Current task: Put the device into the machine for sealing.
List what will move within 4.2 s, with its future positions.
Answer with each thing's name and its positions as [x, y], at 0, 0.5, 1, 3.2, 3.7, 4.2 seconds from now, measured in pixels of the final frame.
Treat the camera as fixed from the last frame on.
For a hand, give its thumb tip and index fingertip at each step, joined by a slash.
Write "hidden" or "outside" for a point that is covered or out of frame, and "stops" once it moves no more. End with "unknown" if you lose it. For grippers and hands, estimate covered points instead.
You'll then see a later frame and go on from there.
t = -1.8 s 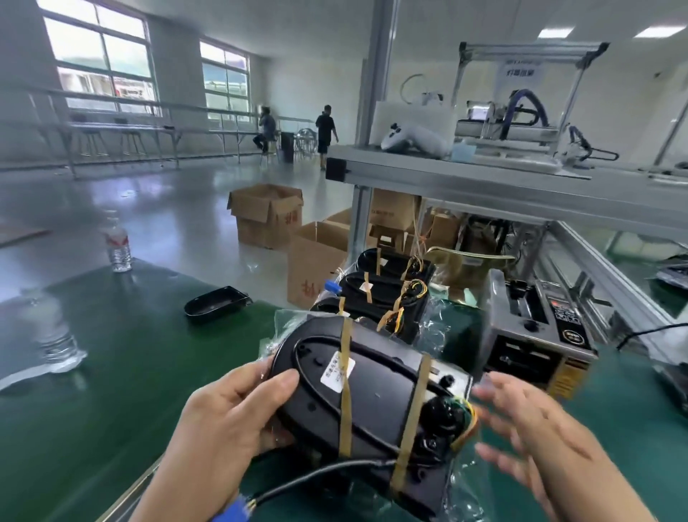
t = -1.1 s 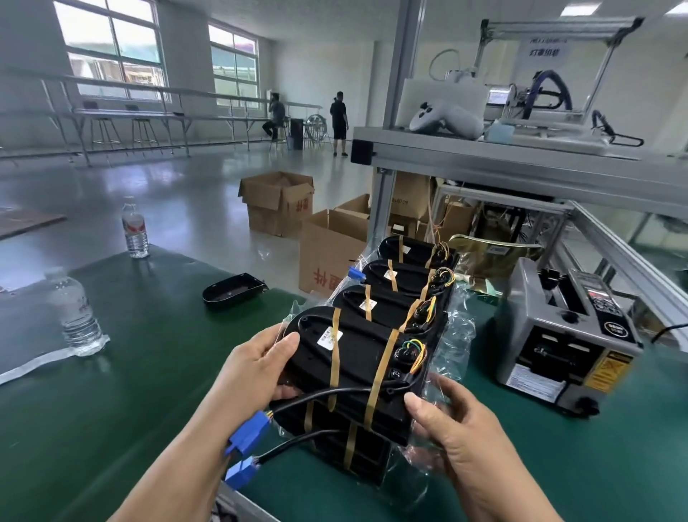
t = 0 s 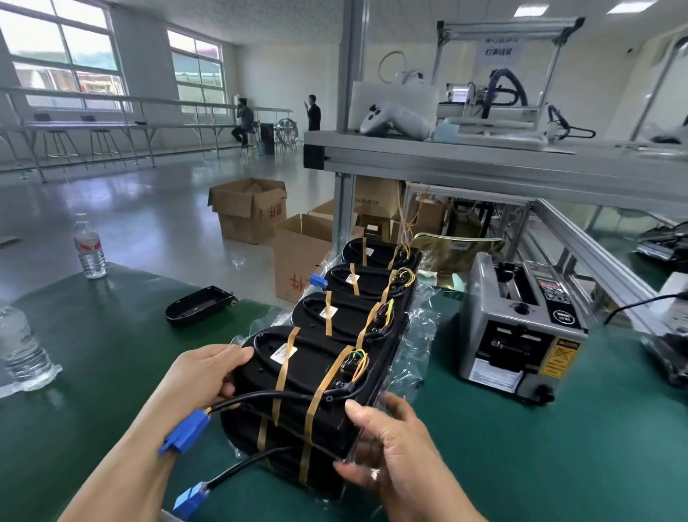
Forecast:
black device with rubber bands, cable and plastic film: [301, 385] [312, 374] stops
black device with rubber bands, cable and plastic film: [673, 358] [673, 358] [673, 358] outside outside outside
right hand: [336, 433]/[361, 391] [391, 414]/[414, 397] outside/[664, 520] outside outside outside

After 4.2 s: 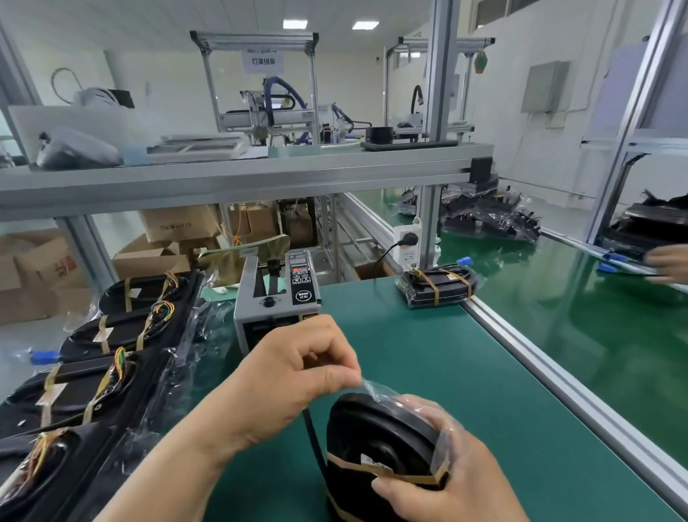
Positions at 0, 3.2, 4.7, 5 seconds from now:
black device with rubber bands, cable and plastic film: [385, 465] hidden [351, 448] [353, 447]

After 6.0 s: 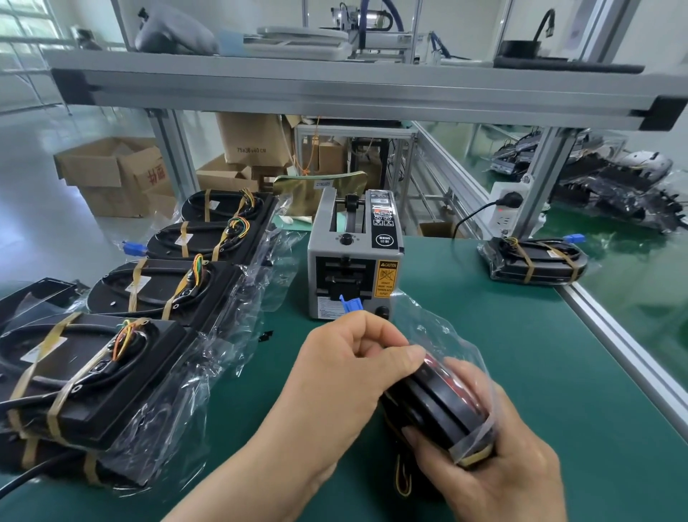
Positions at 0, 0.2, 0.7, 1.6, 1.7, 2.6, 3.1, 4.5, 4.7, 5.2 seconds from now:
black device with rubber bands, cable and plastic film: [433, 422] [433, 421] [434, 419] [439, 421] [438, 422] [427, 410] [411, 419] [420, 385] stops
left hand: [433, 352]/[415, 353] [418, 347]/[414, 350] [412, 338]/[411, 347] [446, 382]/[412, 349] [450, 396]/[412, 349] [393, 425]/[391, 347] [401, 435]/[420, 359] [336, 264]/[345, 270] [342, 280]/[348, 284] [343, 276]/[345, 283]
right hand: [395, 456]/[420, 371] [388, 456]/[419, 372] [396, 456]/[418, 376] [391, 446]/[427, 370] [394, 448]/[428, 370] [456, 487]/[457, 361] [469, 418]/[456, 404] [437, 444]/[467, 374] [436, 453]/[463, 378] [436, 456]/[462, 380]

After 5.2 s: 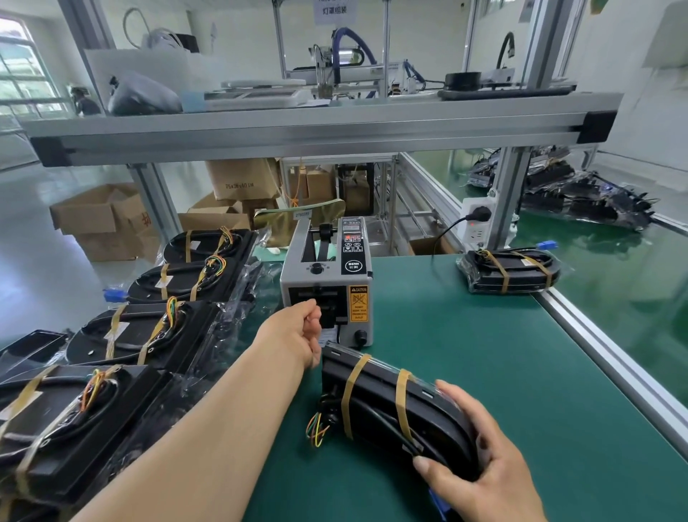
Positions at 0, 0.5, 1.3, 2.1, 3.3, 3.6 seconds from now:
black device with rubber bands, cable and plastic film: [392, 409] [394, 409] [382, 431] stops
left hand: [318, 304]/[319, 310] [317, 305]/[311, 307] [397, 407]/[392, 415] [396, 414]/[389, 425] [388, 389]/[377, 399] [409, 414]/[379, 397]
right hand: [412, 479]/[426, 399] [412, 478]/[425, 398] [371, 502]/[409, 407] stops

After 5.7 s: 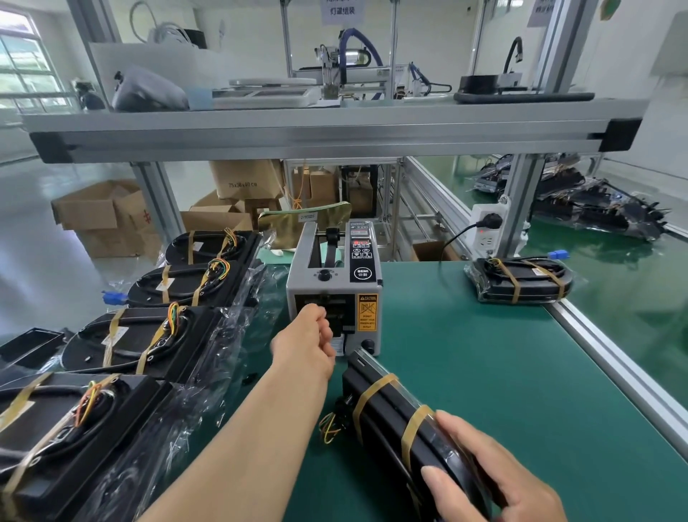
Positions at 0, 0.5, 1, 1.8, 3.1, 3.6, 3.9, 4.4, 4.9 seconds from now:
black device with rubber bands, cable and plastic film: hidden [405, 441] [407, 443] [408, 442] [408, 441] [407, 448] [404, 445] [404, 441] [418, 470]

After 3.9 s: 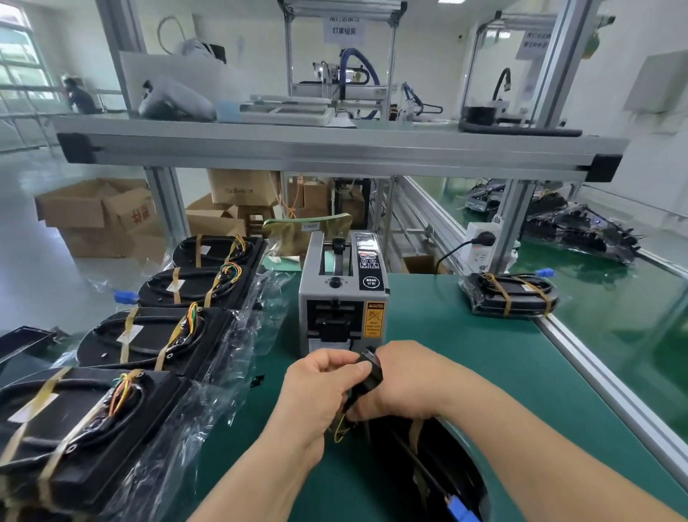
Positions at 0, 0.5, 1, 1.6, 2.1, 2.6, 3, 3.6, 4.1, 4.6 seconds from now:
black device with rubber bands, cable and plastic film: [414, 441] [423, 432] [438, 456] [454, 440] [462, 432] [460, 436] [463, 441] [451, 453] stops
left hand: [365, 366]/[362, 360] [335, 317]/[344, 316] [419, 384]/[418, 376] [324, 311]/[338, 320] [331, 318]/[336, 326] [335, 317]/[330, 319] [404, 357]/[380, 372] [436, 407]/[423, 415] [442, 410]/[425, 415] [408, 389]/[406, 381]
right hand: [343, 416]/[366, 400] [439, 454]/[416, 367] [443, 501]/[426, 394] [460, 519]/[464, 389] [452, 515]/[456, 390] outside/[457, 399] outside/[459, 400] outside/[444, 413] outside/[443, 420] outside/[443, 417]

